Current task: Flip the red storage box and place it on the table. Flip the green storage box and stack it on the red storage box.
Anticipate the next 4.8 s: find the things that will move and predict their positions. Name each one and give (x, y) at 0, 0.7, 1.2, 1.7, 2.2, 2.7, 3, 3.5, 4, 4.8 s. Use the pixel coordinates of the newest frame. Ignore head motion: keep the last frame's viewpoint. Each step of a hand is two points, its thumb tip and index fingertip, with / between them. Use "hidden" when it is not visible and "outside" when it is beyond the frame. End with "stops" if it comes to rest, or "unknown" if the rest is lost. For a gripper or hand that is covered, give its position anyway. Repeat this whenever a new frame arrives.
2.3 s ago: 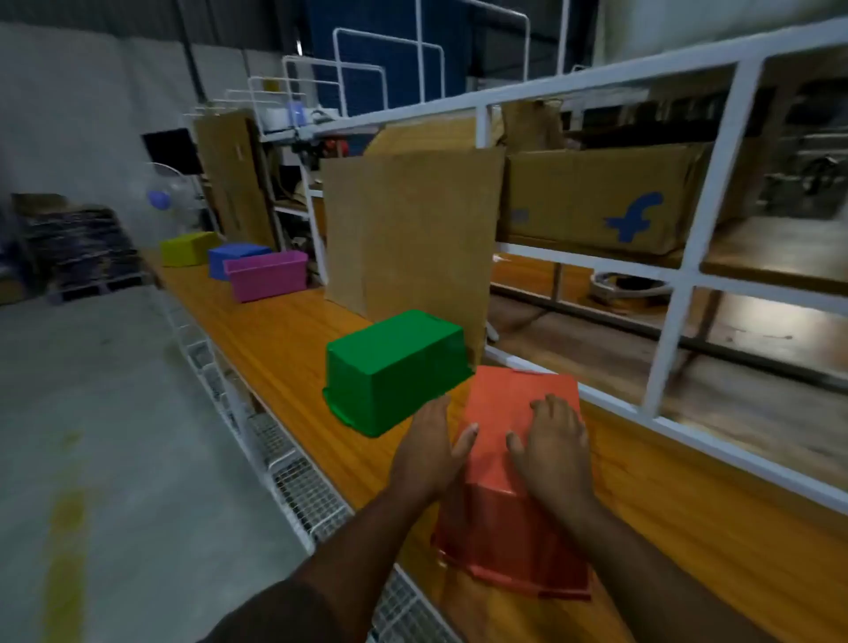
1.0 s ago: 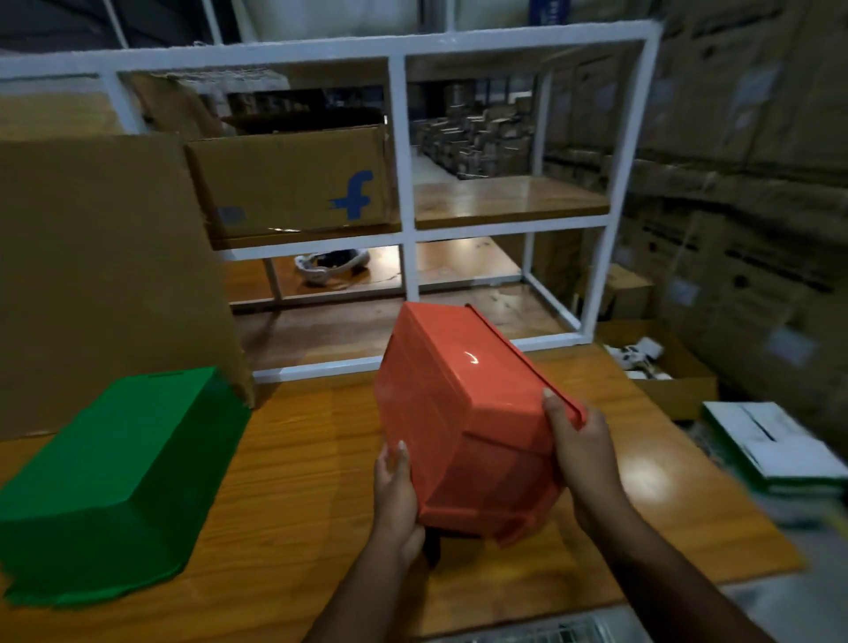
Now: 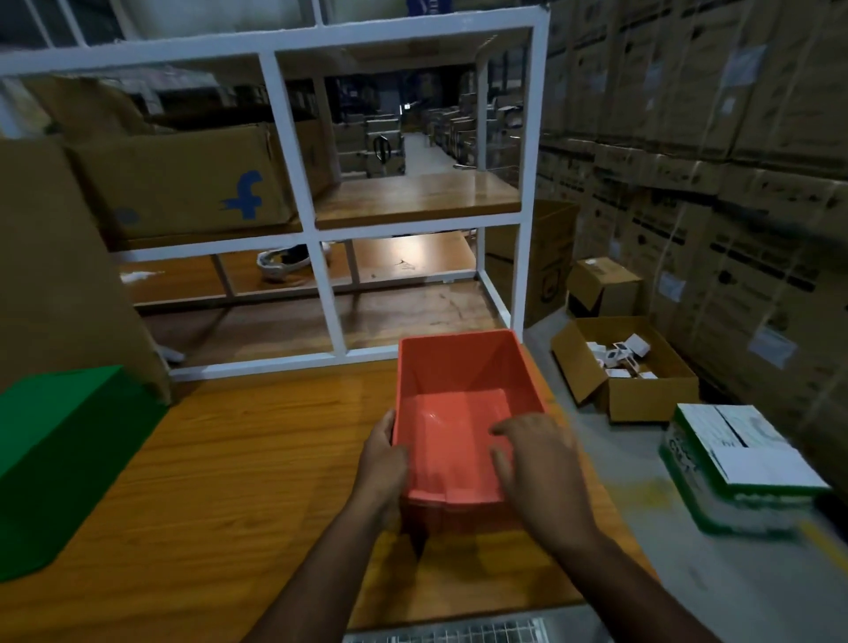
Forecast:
red plastic storage box: (466, 422) (483, 415) (450, 449) stops
green plastic storage box: (64, 457) (64, 457) (64, 457) (64, 457) (37, 470) (39, 457) (93, 460) (187, 446) (330, 347) (474, 405)
left hand: (419, 432)/(421, 407) (392, 448)/(360, 416) (108, 509)/(97, 475) outside outside outside (15, 502)/(50, 505) (125, 486)/(150, 443) (271, 408)/(275, 347) (420, 401)/(413, 375)
right hand: (490, 451)/(489, 434) (451, 445)/(450, 431) (160, 513)/(170, 475) outside/(17, 492) (60, 437)/(81, 461) (54, 448)/(83, 453) (5, 454)/(24, 460) (72, 550)/(83, 535) (421, 383)/(443, 349) (576, 416)/(590, 393)

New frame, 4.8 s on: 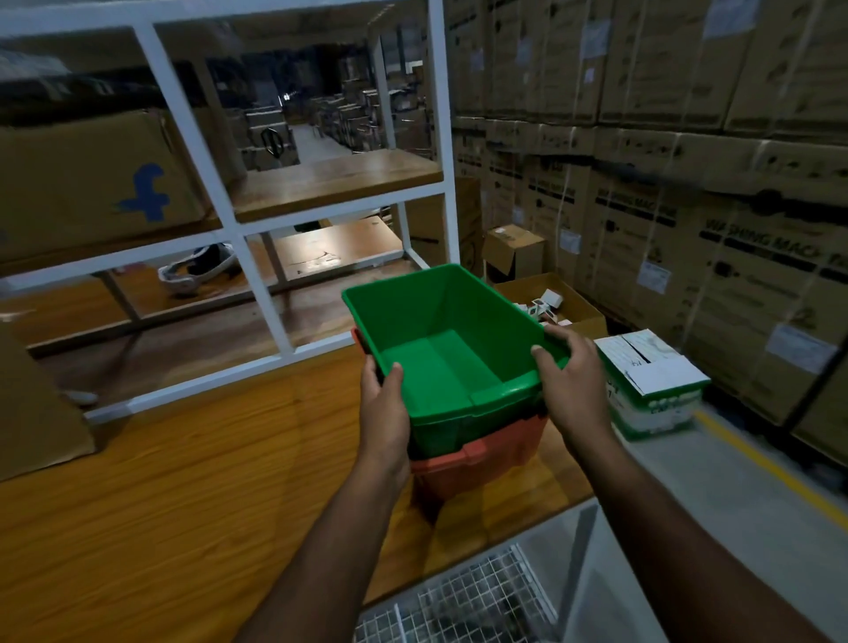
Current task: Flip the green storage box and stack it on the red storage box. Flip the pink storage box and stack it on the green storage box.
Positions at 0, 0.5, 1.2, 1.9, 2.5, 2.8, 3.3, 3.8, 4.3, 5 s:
left hand: (399, 364)/(384, 343) (404, 412)/(373, 374) (241, 485)/(215, 448) outside unknown
right hand: (539, 345)/(545, 324) (518, 386)/(536, 360) (245, 482)/(256, 446) outside outside outside unknown

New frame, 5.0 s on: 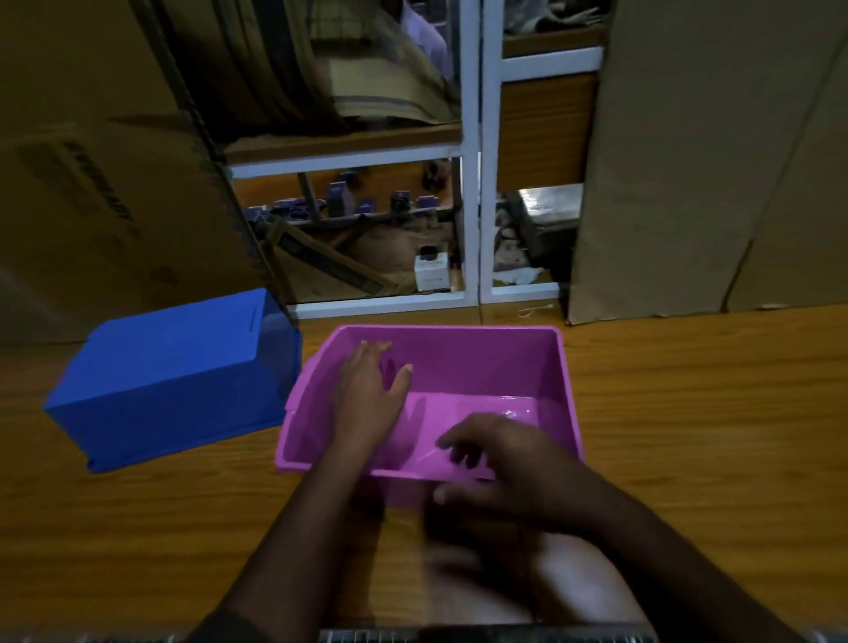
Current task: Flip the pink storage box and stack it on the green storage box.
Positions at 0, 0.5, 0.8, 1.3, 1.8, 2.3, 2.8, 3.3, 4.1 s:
pink plastic storage box: (435, 408) (506, 406) (537, 420) (783, 469) outside outside outside outside outside
left hand: (408, 364)/(388, 341) (415, 364)/(387, 320) (449, 384)/(437, 369) (680, 459)/(702, 410) outside outside outside outside outside
right hand: (441, 490)/(438, 452) (610, 426)/(631, 392) (584, 492)/(622, 465) outside outside unknown

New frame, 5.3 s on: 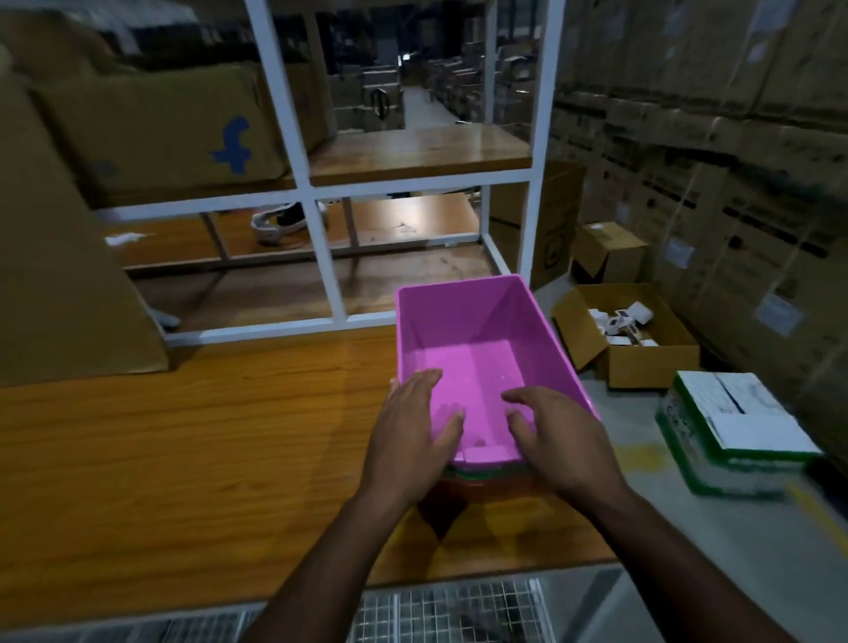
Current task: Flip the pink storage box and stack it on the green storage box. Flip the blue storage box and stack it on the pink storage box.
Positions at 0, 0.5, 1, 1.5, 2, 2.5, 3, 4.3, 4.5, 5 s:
pink plastic storage box: (482, 371) (332, 363) stops
left hand: (462, 407)/(440, 367) (294, 496)/(268, 448) outside outside outside outside outside outside outside outside
right hand: (509, 410)/(501, 391) (331, 483)/(327, 445) outside outside outside outside outside outside outside outside

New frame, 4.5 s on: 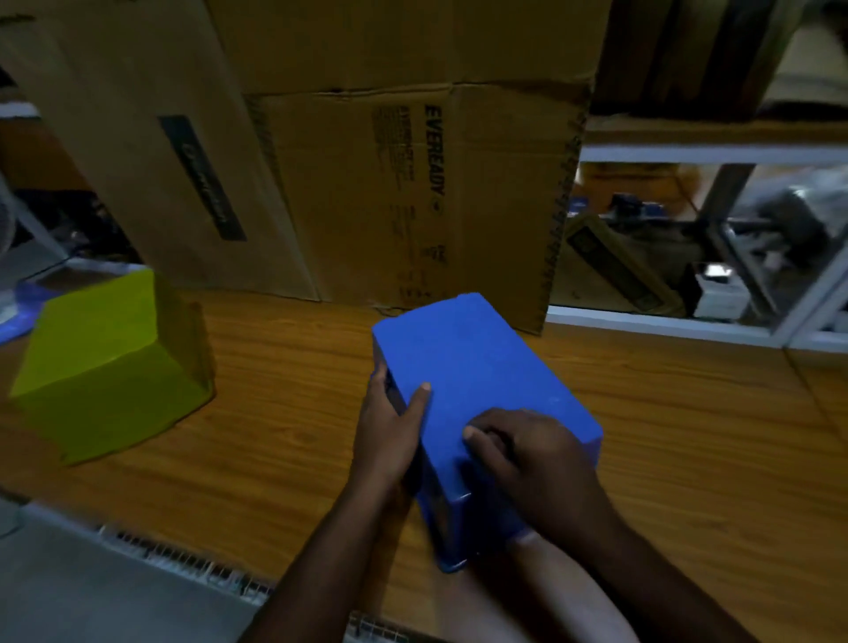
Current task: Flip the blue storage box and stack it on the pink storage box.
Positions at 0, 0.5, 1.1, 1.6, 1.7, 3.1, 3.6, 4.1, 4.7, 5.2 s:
blue plastic storage box: (480, 411) (494, 397) (550, 404) (582, 425) (607, 426) hidden hidden hidden hidden hidden
left hand: (432, 380)/(398, 364) (444, 385)/(442, 362) (466, 375)/(501, 376) (528, 441)/(535, 397) (552, 446)/(543, 387) unknown
right hand: (468, 431)/(466, 433) (559, 374)/(573, 365) (688, 378)/(642, 389) (739, 435)/(719, 404) (779, 454)/(760, 414) unknown

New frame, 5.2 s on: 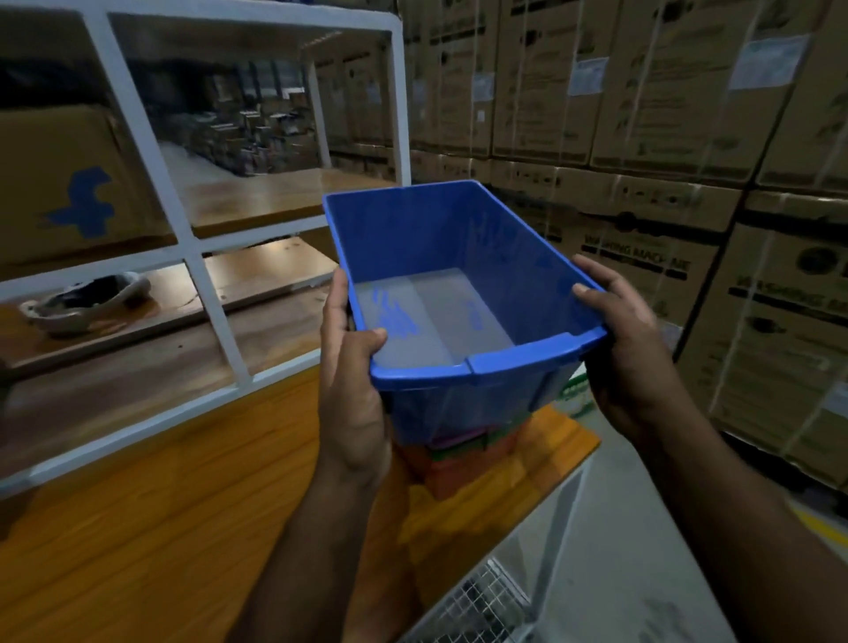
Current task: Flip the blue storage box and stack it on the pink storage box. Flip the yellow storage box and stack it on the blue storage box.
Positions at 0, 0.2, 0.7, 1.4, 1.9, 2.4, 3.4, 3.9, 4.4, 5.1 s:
blue plastic storage box: (450, 308) (453, 312) (425, 324) (420, 363) (424, 359) (424, 359) hidden hidden hidden hidden
left hand: (378, 328)/(346, 266) (407, 326)/(376, 276) (419, 333)/(391, 295) (455, 398)/(411, 376) (469, 428)/(426, 390) outside unknown
right hand: (574, 287)/(569, 262) (567, 283)/(562, 264) (542, 277)/(531, 261) (531, 359)/(509, 339) (504, 396)/(480, 373) outside unknown

